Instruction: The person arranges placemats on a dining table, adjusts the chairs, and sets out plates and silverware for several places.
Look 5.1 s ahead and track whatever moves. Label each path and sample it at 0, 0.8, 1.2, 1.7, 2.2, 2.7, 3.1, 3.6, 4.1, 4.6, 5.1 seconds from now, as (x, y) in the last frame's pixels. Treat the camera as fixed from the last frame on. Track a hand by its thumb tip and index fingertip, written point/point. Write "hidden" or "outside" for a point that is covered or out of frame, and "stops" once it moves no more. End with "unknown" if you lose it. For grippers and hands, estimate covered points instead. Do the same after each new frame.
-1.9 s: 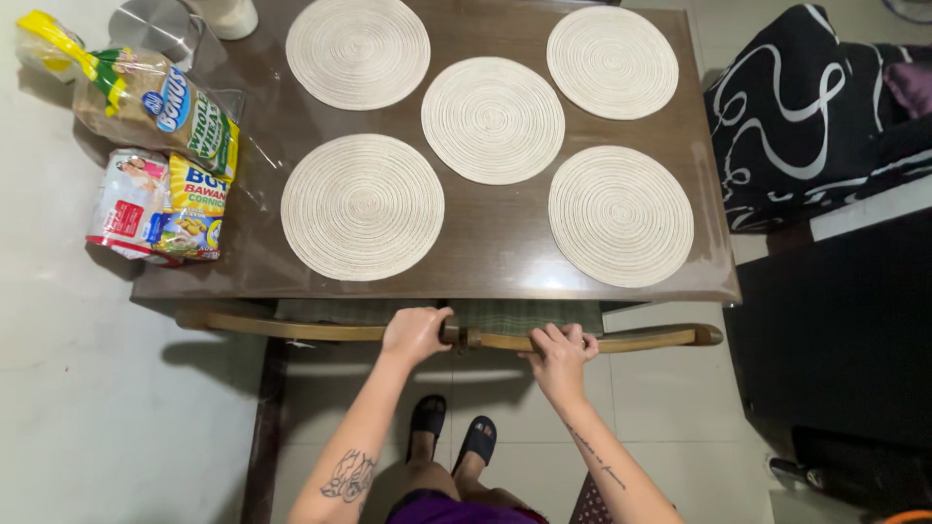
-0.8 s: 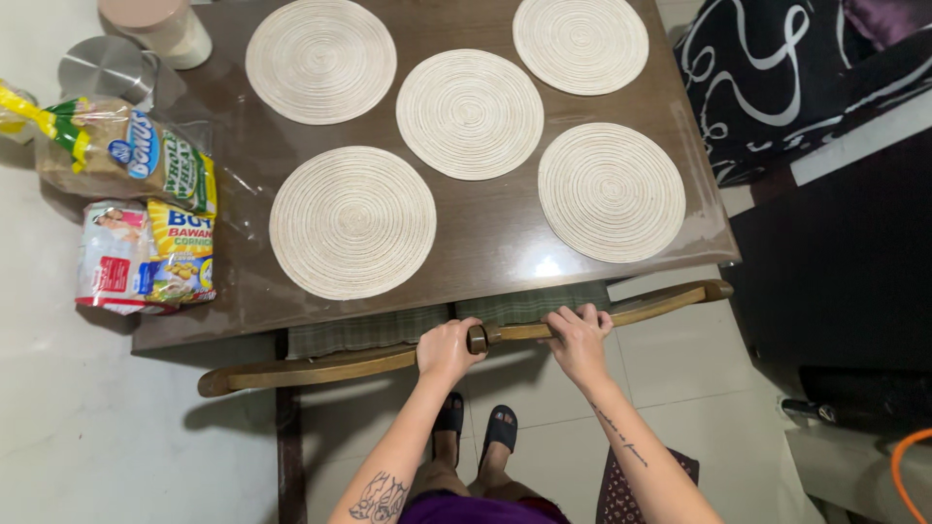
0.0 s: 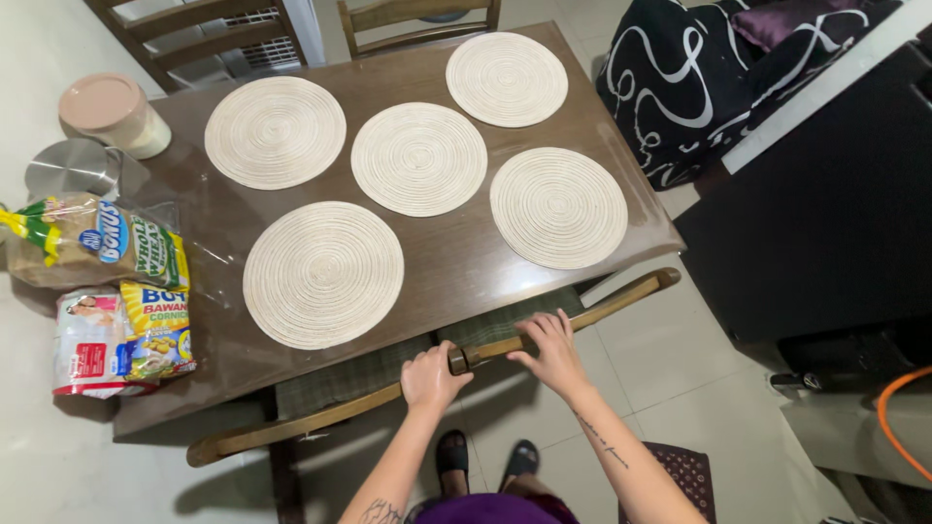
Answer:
wooden dining chair: (329, 408) (367, 339) stops
wooden dining chair: (568, 323) (547, 323) stops
wooden dining chair: (419, 17) (419, 17) (419, 17) (419, 17) (419, 17) (419, 17) (409, 14) (395, 16) (391, 13) outside outside
wooden dining chair: (204, 32) (204, 32) (204, 32) (204, 32) (204, 32) (204, 32) (204, 32) (204, 32) (204, 32) (182, 13) (182, 29)
left hand: (469, 378)/(451, 353) (644, 258)/(634, 253) (667, 189)/(659, 187) (643, 79)/(636, 79) (593, 30)/(586, 34) (505, 12)/(501, 16) outside outside outside outside outside
right hand: (513, 357)/(521, 329) (774, 254)/(772, 231) (791, 150)/(785, 131) (707, 32)/(698, 27) outside outside (422, 23)/(407, 27) (402, 43)/(400, 43) (395, 35)/(395, 45) outside outside

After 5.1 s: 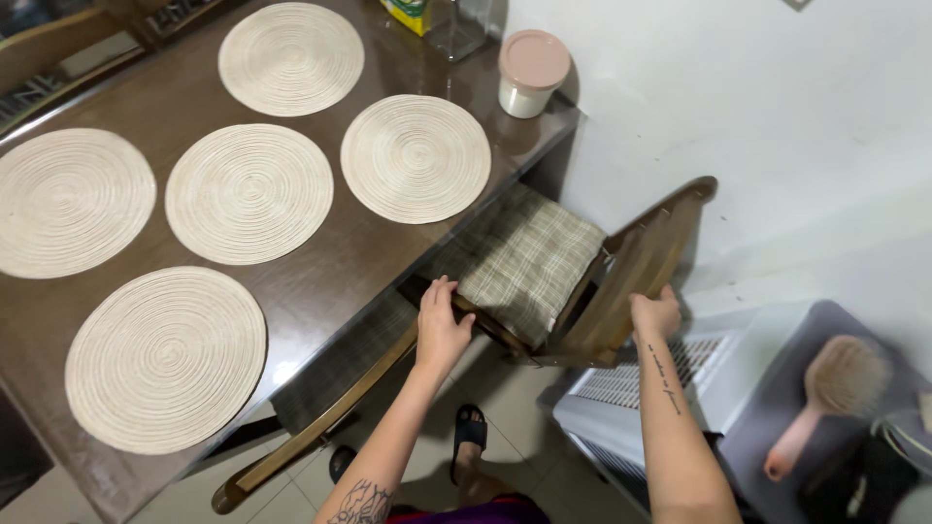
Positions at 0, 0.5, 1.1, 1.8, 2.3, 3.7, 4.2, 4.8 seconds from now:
wooden dining chair: (633, 277) (589, 254) (527, 224) (522, 223) stops
left hand: (471, 315)/(453, 283) (480, 341)/(426, 277) (459, 313)/(427, 281) (448, 302)/(429, 283) (397, 311)/(354, 282) outside outside outside
right hand: (633, 295)/(650, 278) (574, 272)/(588, 263) (486, 246)/(514, 228) (483, 248)/(513, 227) (428, 268)/(461, 243) outside outside outside

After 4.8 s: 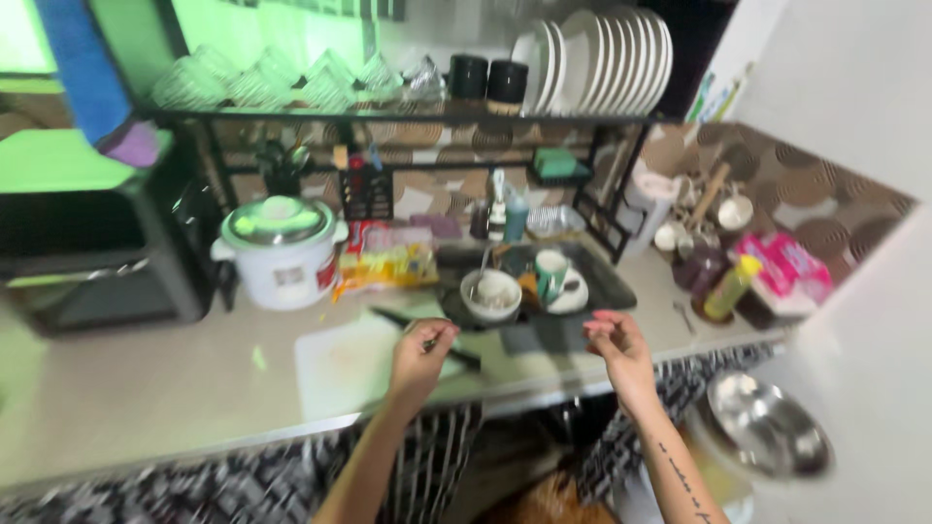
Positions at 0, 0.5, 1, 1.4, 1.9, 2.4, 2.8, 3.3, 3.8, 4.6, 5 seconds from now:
white plate: (529, 68) (529, 68) (532, 61) (536, 43) (616, 68) (839, 320) outside hidden hidden hidden hidden
white plate: (546, 67) (546, 67) (553, 53) (558, 35) (640, 49) (884, 350) outside hidden hidden hidden hidden
left hand: (450, 330)/(451, 327) (508, 103)/(509, 90) (503, 64)/(504, 55) (504, 66)/(510, 54) (576, 108)/(572, 108) (770, 331)/(773, 341) outside outside outside outside unknown
right hand: (597, 333)/(598, 318) (567, 135)/(575, 121) (553, 74)/(564, 59) (568, 54)/(577, 27) (652, 90)/(673, 66) (886, 391)/(931, 399) outside unknown

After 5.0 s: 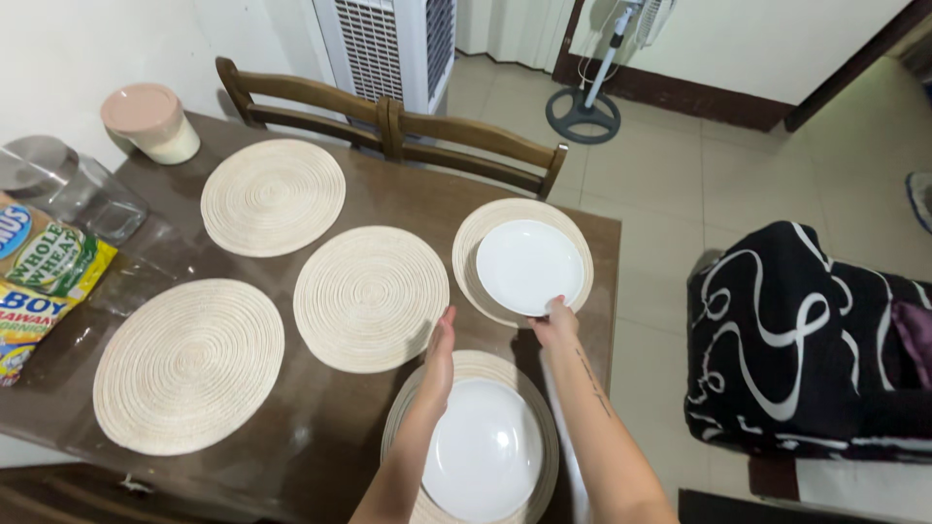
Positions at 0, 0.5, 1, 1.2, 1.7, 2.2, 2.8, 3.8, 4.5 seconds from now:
left hand: (447, 322)/(450, 310) (438, 309)/(450, 297) (504, 362)/(535, 351) (591, 469)/(628, 469) outside unknown
right hand: (548, 298)/(552, 290) (555, 288)/(551, 289) (654, 458)/(659, 436) outside unknown

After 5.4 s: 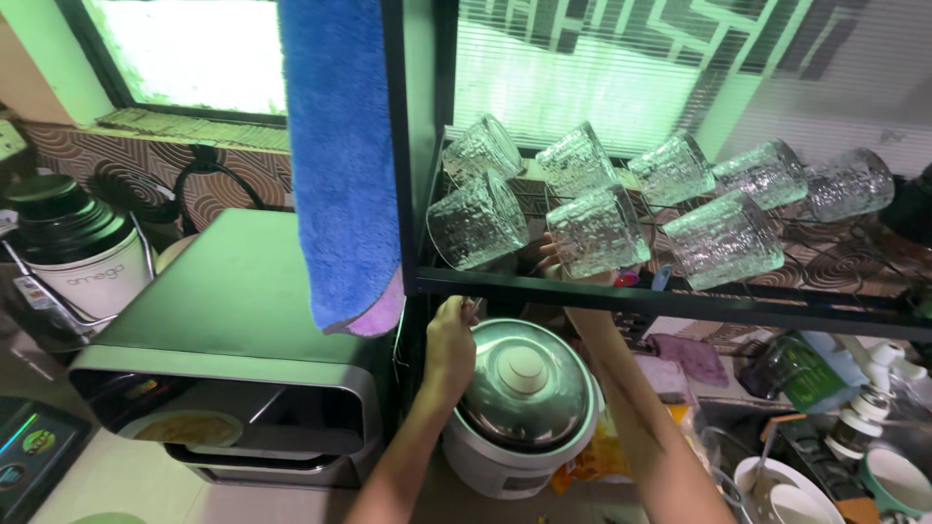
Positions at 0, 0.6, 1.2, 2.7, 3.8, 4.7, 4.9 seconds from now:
metal spoon and fork: (475, 310) (476, 307) (792, 478) hidden hidden hidden hidden
left hand: (468, 307)/(472, 307) (472, 317)/(475, 324) (770, 489)/(778, 505) unknown
right hand: (549, 256)/(546, 241) (536, 256)/(543, 257) outside unknown

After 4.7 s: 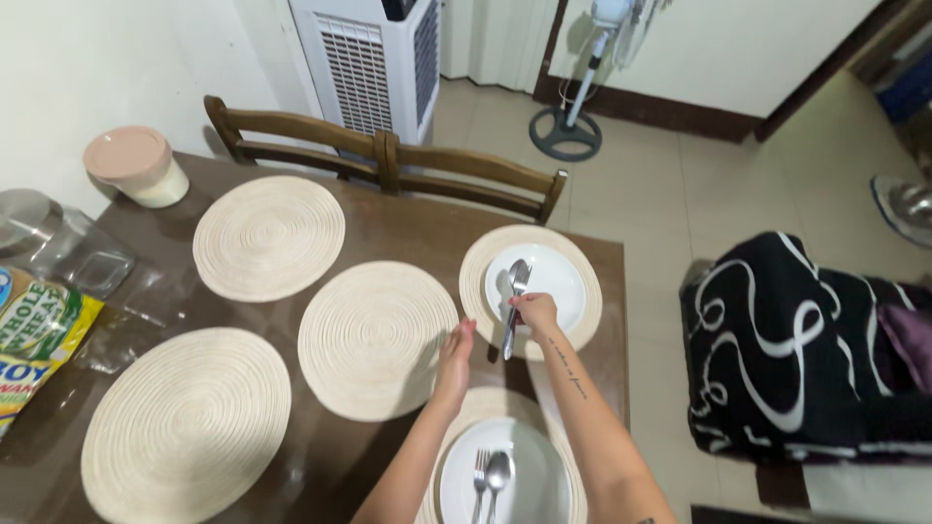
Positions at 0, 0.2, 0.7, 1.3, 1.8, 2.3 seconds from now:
left hand: (463, 329)/(473, 322) (461, 327)/(472, 323) (462, 336)/(470, 331) (467, 371)/(483, 360) outside unknown
right hand: (513, 298)/(509, 305) (509, 297)/(510, 303) (518, 299)/(526, 311) (524, 377)/(541, 358) outside unknown

